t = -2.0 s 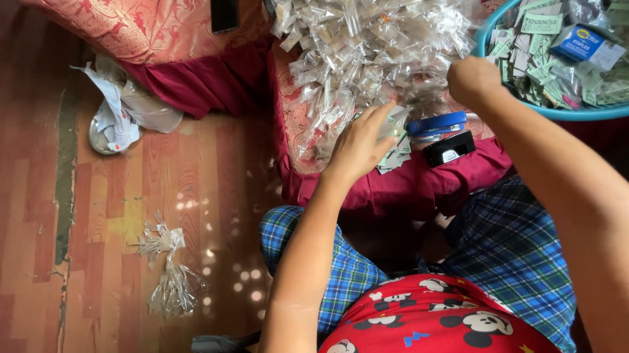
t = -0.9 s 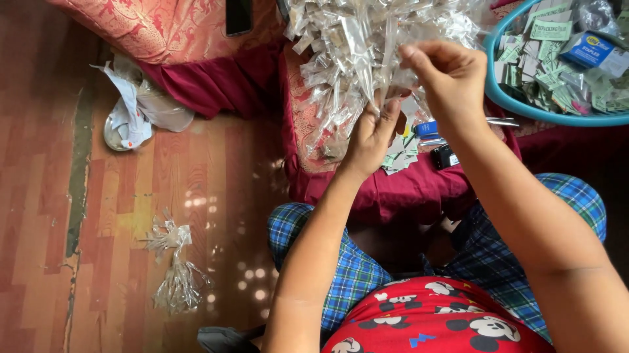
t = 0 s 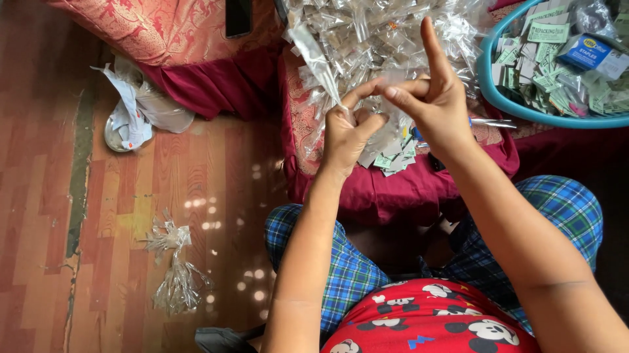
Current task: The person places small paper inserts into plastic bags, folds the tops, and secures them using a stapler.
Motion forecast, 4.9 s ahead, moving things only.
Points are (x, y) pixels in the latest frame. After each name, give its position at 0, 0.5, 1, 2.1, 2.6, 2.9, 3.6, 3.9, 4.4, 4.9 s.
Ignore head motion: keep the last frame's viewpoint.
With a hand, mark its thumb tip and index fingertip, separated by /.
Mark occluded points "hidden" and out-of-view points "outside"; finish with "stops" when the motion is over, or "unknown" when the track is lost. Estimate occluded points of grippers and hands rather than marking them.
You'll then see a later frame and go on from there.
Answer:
bunch of small clear plastic bags: (378, 113) (385, 121) (406, 120) (385, 123) (361, 111) (366, 114) (395, 117) (397, 143) (368, 111) (362, 118)
left hand: (386, 117)/(382, 87) (395, 111)/(399, 107) (402, 129)/(409, 125) (386, 101)/(392, 104) (352, 92)/(357, 98) (358, 96)/(362, 101) (397, 119)/(397, 122) (400, 127)/(405, 122) (355, 100)/(357, 96) (350, 117)/(352, 120)
right hand: (383, 96)/(432, 21) (388, 96)/(440, 28) (439, 43)/(435, 48) (386, 88)/(389, 83) (431, 112)/(449, 106) (431, 77)/(444, 81) (421, 79)/(415, 81) (401, 105)/(396, 103) (450, 71)/(439, 53) (381, 139)/(367, 147)

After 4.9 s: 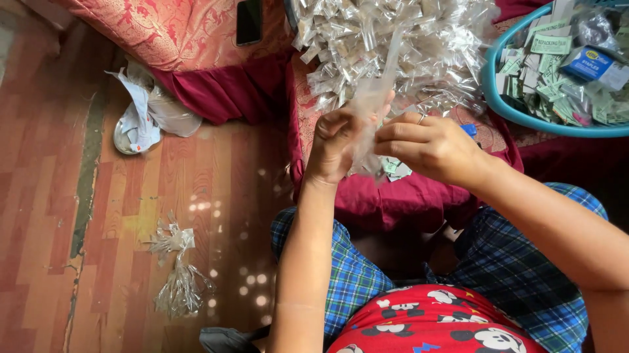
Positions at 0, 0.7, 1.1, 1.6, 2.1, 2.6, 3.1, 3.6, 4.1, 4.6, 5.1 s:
bunch of small clear plastic bags: (369, 123) (389, 135) (371, 112) (385, 127) (394, 118) (382, 134) (384, 130) (498, 88) (441, 139) (365, 128) (372, 133)
folded paper label: hidden hidden hidden hidden hidden hidden hidden hidden (371, 88) (352, 80) (357, 86)
left hand: (357, 121)/(359, 124) (375, 129)/(377, 120) (364, 100)/(369, 104) (373, 104)/(380, 108) (386, 114)/(388, 118) (365, 105)/(371, 107) (369, 106)/(381, 111) (373, 109)/(372, 100) (362, 95)/(362, 95) (342, 98)/(341, 93) (356, 101)/(352, 94)
right hand: (387, 142)/(373, 150) (397, 67)/(397, 69) (371, 104)/(379, 81) (375, 98)/(378, 94) (414, 66)/(412, 64) (364, 107)/(379, 63) (376, 93)/(379, 89) (544, 35)/(533, 48) (446, 86)/(443, 83) (357, 88)/(401, 37) (363, 93)/(388, 60)

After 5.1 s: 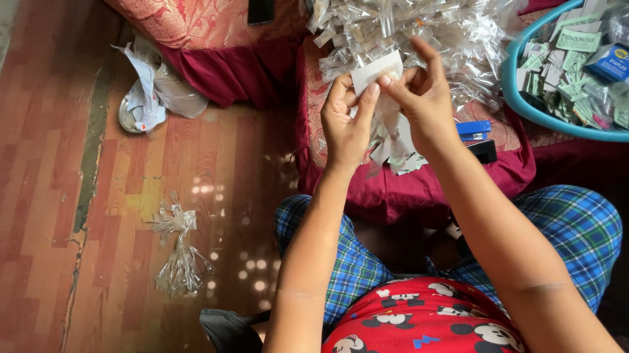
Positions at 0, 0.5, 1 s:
bunch of small clear plastic bags: (389, 123) (406, 126) (380, 105)
folded paper label: (376, 73) (399, 77) (369, 70)
blue stapler: (472, 129) (456, 129) (450, 129)
left hand: (376, 88)/(372, 80) (394, 96)/(398, 95) (376, 84)/(375, 99)
right hand: (383, 80)/(411, 46) (408, 83)/(407, 77) (463, 133)/(464, 120)

